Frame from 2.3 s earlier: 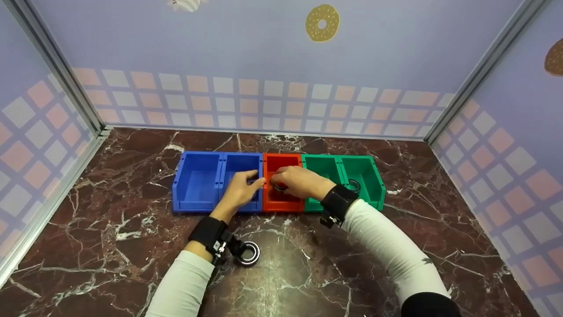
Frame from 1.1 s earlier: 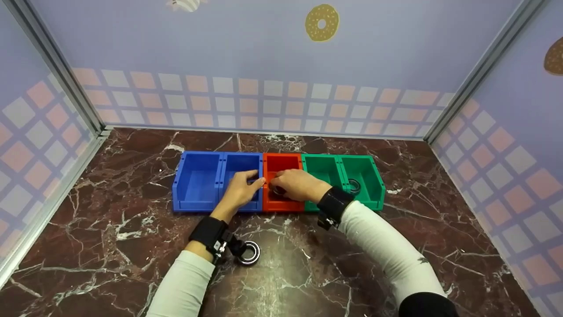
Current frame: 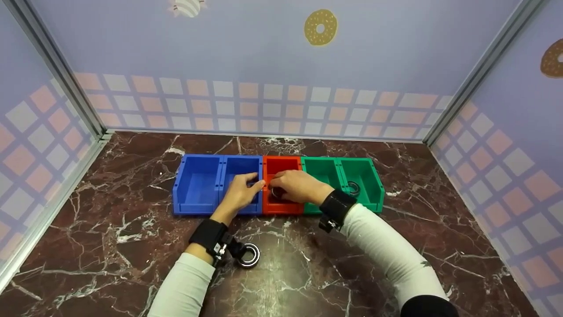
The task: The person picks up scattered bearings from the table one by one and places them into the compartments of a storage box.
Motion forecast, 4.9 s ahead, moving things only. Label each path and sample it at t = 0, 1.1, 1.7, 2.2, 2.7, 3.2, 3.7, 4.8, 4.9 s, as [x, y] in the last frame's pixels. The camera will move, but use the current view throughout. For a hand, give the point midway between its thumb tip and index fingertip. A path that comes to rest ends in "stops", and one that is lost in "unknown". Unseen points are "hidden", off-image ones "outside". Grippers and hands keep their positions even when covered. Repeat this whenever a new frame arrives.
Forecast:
right hand: [273, 189] [323, 172] [335, 177] stops

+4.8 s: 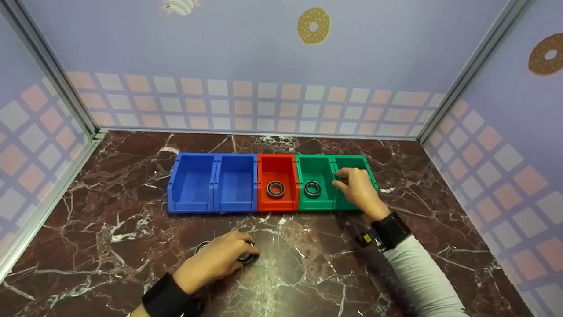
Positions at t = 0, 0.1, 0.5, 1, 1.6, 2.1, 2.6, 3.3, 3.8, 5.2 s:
black and silver ball bearing: [245, 254] [246, 254] [246, 254] [247, 252] [247, 243] [244, 230] [246, 218] [245, 192] [245, 181] [239, 170]
left hand: [248, 257] [248, 257] [245, 258] [246, 255] [247, 246] [246, 233] [248, 222] [250, 196] [249, 185] [244, 168]

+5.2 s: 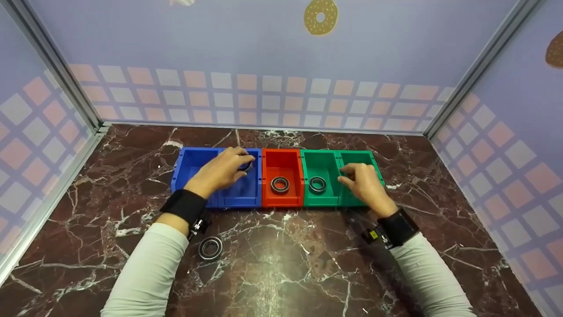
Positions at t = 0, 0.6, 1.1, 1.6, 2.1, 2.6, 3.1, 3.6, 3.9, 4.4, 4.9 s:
black and silver ball bearing: [244, 165] [243, 167] [245, 173] [246, 178] [247, 180] stops
left hand: [248, 163] [247, 166] [247, 171] [247, 177] [245, 180] [245, 181] [243, 182] [243, 182] [245, 181] [237, 185] [224, 213]

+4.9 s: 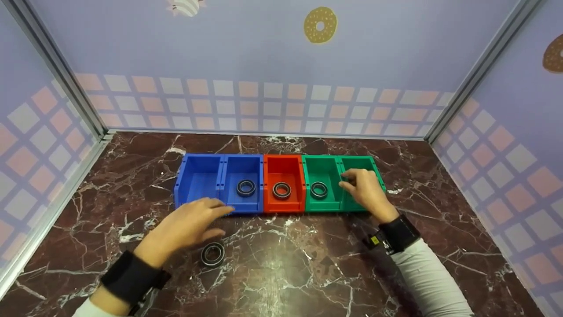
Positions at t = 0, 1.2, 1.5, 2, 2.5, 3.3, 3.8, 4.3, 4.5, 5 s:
black and silver ball bearing: [212, 254] [213, 254] [214, 254] [213, 254] [213, 254] [211, 249] [209, 242] [209, 234] [208, 231] [204, 219]
left hand: [226, 218] [220, 255] [219, 255] [220, 256] [219, 255] [216, 249] [214, 241] [215, 233] [214, 229] [210, 219]

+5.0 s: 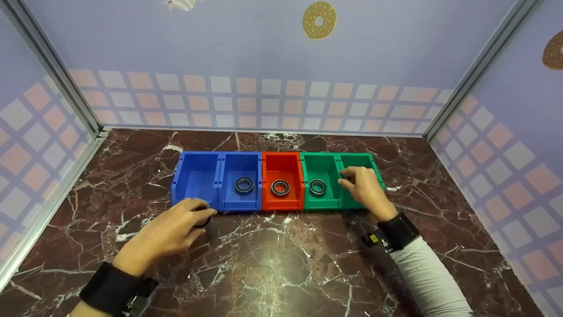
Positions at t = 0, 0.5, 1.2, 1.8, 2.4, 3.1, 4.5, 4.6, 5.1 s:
black and silver ball bearing: [201, 217] [199, 209] [196, 197] [198, 188] [198, 179] [197, 177] [204, 181] stops
left hand: [208, 217] [204, 209] [201, 195] [202, 186] [202, 178] [202, 174] [207, 176] stops

